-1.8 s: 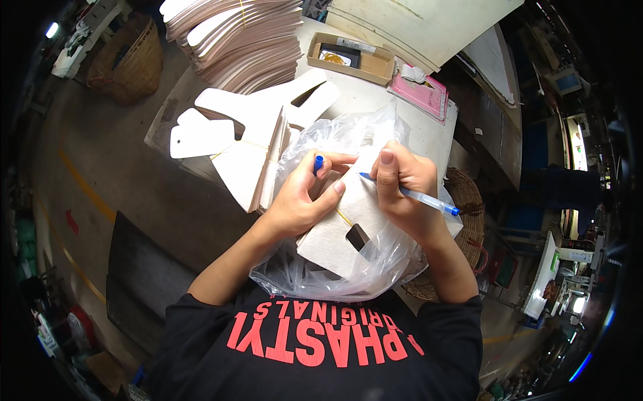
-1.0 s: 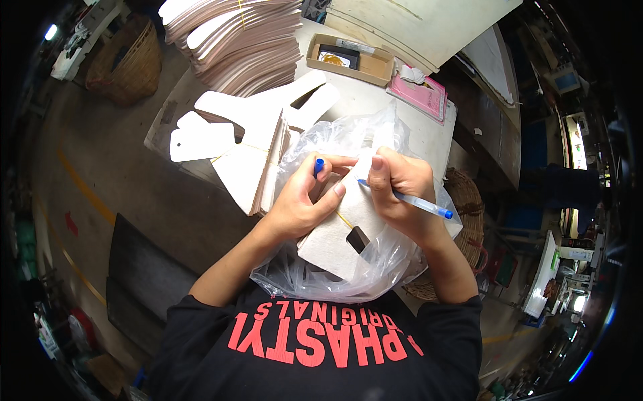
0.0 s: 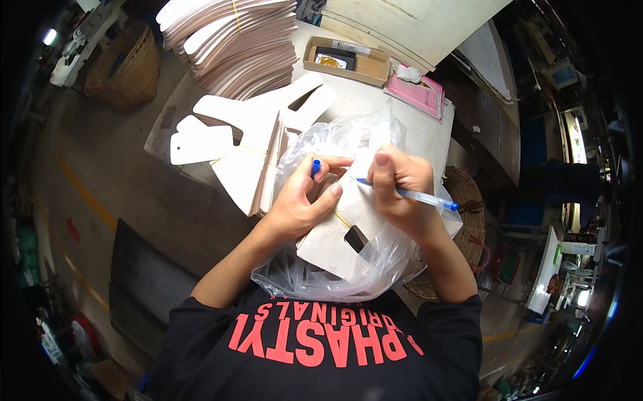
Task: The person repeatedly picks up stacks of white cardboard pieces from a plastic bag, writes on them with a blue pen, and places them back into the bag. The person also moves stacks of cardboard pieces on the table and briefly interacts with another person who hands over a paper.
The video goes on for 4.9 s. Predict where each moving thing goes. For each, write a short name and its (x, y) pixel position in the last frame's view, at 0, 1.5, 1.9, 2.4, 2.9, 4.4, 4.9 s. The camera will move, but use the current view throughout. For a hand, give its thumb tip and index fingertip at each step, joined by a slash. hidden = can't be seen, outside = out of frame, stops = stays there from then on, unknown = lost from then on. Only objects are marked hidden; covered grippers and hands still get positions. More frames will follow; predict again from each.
blue ballpoint pen: (409, 194) (376, 248) (338, 161) (311, 169) (342, 144) (405, 179) (418, 191)
blue pen cap: (315, 168) (341, 233) (313, 182) (314, 213) hidden hidden hidden
clear plastic bag of cardboard pieces: (365, 227) (365, 227) (365, 227) (365, 227) (365, 227) (365, 227) (380, 224)
banded stack of white cardboard pieces: (345, 217) (368, 221) (368, 221) (377, 233) (431, 220) (448, 238) (454, 256)
left hand: (340, 186)/(327, 177) (336, 234)/(339, 222) (327, 196)/(309, 196) (333, 231)/(327, 219) (387, 214)/(370, 170) (437, 218)/(425, 200) (444, 249)/(420, 216)
right hand: (373, 156)/(378, 180) (380, 277)/(399, 243) (417, 265)/(433, 251) (365, 275)/(384, 225) (424, 275)/(442, 229) (447, 337)/(446, 324) (496, 217)/(485, 215)

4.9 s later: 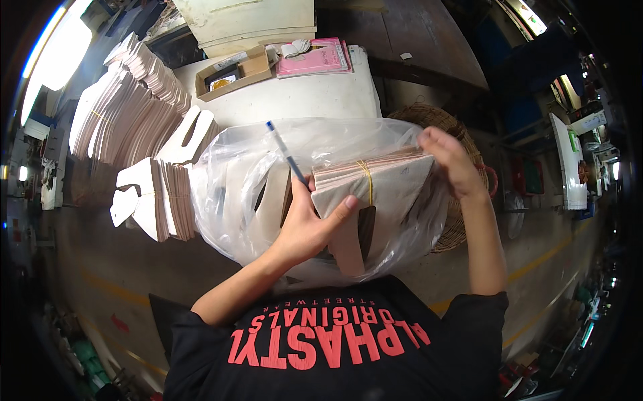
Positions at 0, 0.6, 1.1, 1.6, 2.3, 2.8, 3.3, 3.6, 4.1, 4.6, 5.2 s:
blue ballpoint pen: (286, 153) (268, 168) (387, 111) (393, 135) (401, 170) (408, 164) (377, 162) (310, 205) (263, 219) (60, 140) (145, 108)
clear plastic bag of cardboard pieces: (316, 200) (355, 163) (325, 143) (323, 151) (343, 176) (356, 171) (373, 154) (348, 155) (342, 139) (287, 123) (293, 139)
banded stack of white cardboard pieces: (370, 200) (356, 194) (339, 151) (331, 165) (347, 165) (330, 167) (327, 174) (324, 185) (324, 185) hidden hidden
left hand: (350, 199)/(320, 175) (347, 204)/(306, 174) (346, 170)/(349, 133) (313, 159)/(329, 132) (348, 189)/(356, 172) (352, 189)/(360, 172) (336, 199)/(338, 172) (269, 236)/(274, 190) (211, 253)/(221, 229) (79, 156)/(75, 168) (162, 173)/(164, 140)
right hand: (425, 127)/(415, 133) (530, 72)/(498, 55) (436, 143)/(411, 135) (480, 65)/(451, 61) (376, 137)/(368, 150) (417, 101)/(404, 109) (464, 73)/(447, 73) (397, 118)/(383, 123) (571, 152)/(559, 121) (276, 163)/(264, 148) (225, 159)/(232, 141)

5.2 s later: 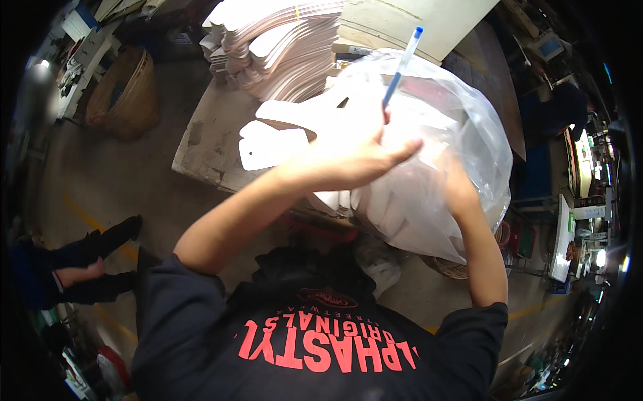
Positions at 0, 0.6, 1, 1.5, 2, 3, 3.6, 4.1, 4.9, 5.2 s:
blue ballpoint pen: (401, 68) (377, 47) (453, 30) (487, 37) (472, 32) outside outside outside (164, 78) (220, 165)
blue pen cap: hidden hidden hidden hidden hidden hidden hidden (359, 69) (198, 124) hidden
clear plastic bag of cardboard pieces: (427, 155) (422, 145) (445, 166) (457, 186) (475, 177) (495, 193) (488, 185) (471, 173) (457, 186) (447, 176)
left hand: (414, 147)/(374, 104) (411, 115)/(412, 106) (491, 111)/(482, 101) (510, 126)/(508, 114) (458, 92)/(464, 80) (476, 62)/(477, 62) (481, 58)/(475, 62) (366, 123)/(377, 61) (179, 106)/(200, 118) (224, 171)/(222, 166)
right hand: (423, 156)/(416, 141) (417, 174)/(416, 155) (425, 190)/(423, 171) (422, 186)/(422, 167) (418, 178)/(419, 159) (404, 301)/(408, 293) (403, 227)/(406, 222) (504, 234)/(515, 195) (465, 196)/(471, 164) (323, 233)/(288, 194)

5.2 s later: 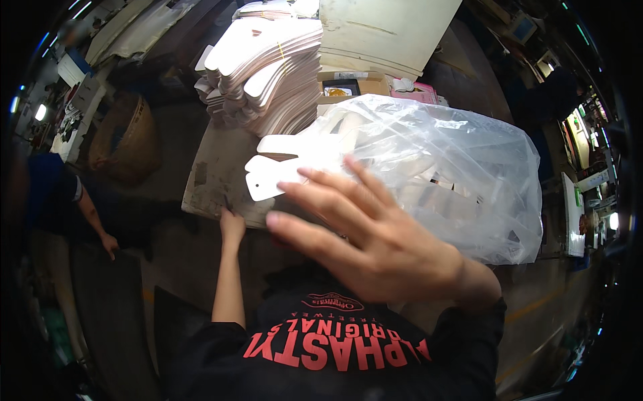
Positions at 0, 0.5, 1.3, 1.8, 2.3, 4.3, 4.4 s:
blue ballpoint pen: (227, 203) (247, 203) hidden hidden (170, 193) (473, 212) (473, 209)
clear plastic bag of cardboard pieces: (432, 175) (422, 174) (414, 173) (450, 183) (442, 205) stops
banded stack of white cardboard pieces: hidden (320, 134) (318, 137) (439, 60) (613, 208) (433, 219) (434, 215)
left hand: (232, 207)/(229, 203) (245, 209)/(240, 207) (248, 213)/(244, 213) (234, 210)/(236, 214) (188, 203)/(208, 205) (416, 225)/(437, 206) (416, 225)/(437, 205)
right hand: (330, 246)/(295, 213) (344, 118)/(341, 114) (333, 130)/(330, 122) (456, 72)/(472, 57) (602, 190)/(614, 167) (474, 172)/(457, 192) (473, 172)/(457, 191)

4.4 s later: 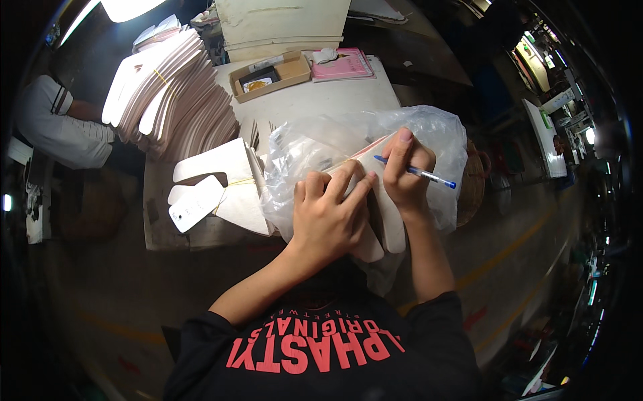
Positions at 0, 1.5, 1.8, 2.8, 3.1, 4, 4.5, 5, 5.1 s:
blue ballpoint pen: (416, 171) hidden (414, 166) (445, 178) (421, 251) (324, 112) (290, 77) hidden hidden
blue pen cap: hidden hidden hidden hidden (330, 210) (290, 123) hidden hidden hidden
clear plastic bag of cardboard pieces: (367, 185) (367, 185) (367, 185) (367, 185) (367, 185) (367, 185) (367, 182) (411, 163) (411, 167)
banded stack of white cardboard pieces: (370, 190) (368, 190) (369, 191) (374, 188) (375, 189) (361, 189) (393, 201) (354, 233) (348, 258)
left hand: (356, 205)/(372, 178) (360, 207)/(370, 176) (357, 206)/(373, 176) (350, 203)/(350, 160) (338, 231)/(328, 166) (303, 141)/(285, 131) (306, 137)/(293, 112) (392, 91)/(407, 76) (414, 94)/(422, 76)

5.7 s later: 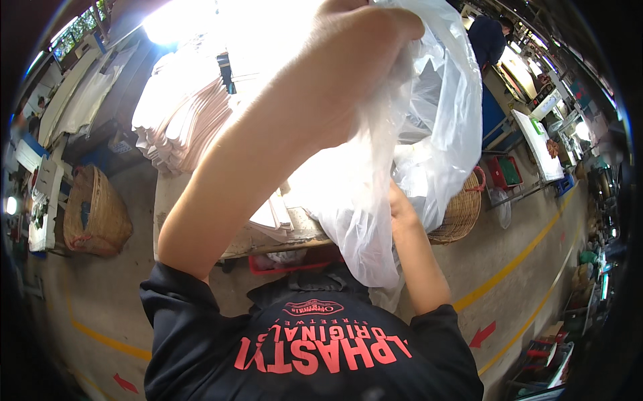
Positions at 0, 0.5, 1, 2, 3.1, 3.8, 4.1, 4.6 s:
blue ballpoint pen: hidden hidden hidden (226, 232) (234, 236) (182, 241) (152, 244) (236, 96)
clear plastic bag of cardboard pieces: (397, 150) (386, 146) (379, 162) (341, 166) stops
banded stack of white cardboard pieces: hidden hidden hidden (250, 147) hidden (315, 64) (430, 53) (391, 86)
left hand: (418, 52)/(402, 43) (384, 16)/(381, 31) (320, 36)/(283, 6) (220, 233)/(218, 237) (227, 242)/(224, 246) (217, 239)/(216, 239) (160, 231)/(176, 234) (365, 200)/(298, 78)
right hand: (352, 162)/(351, 156) (361, 157)/(356, 163) (439, 212)/(437, 220) (260, 130)/(256, 128) (270, 170)/(259, 169) (331, 72)/(331, 52) (475, 64)/(461, 51) (441, 113)/(427, 96)

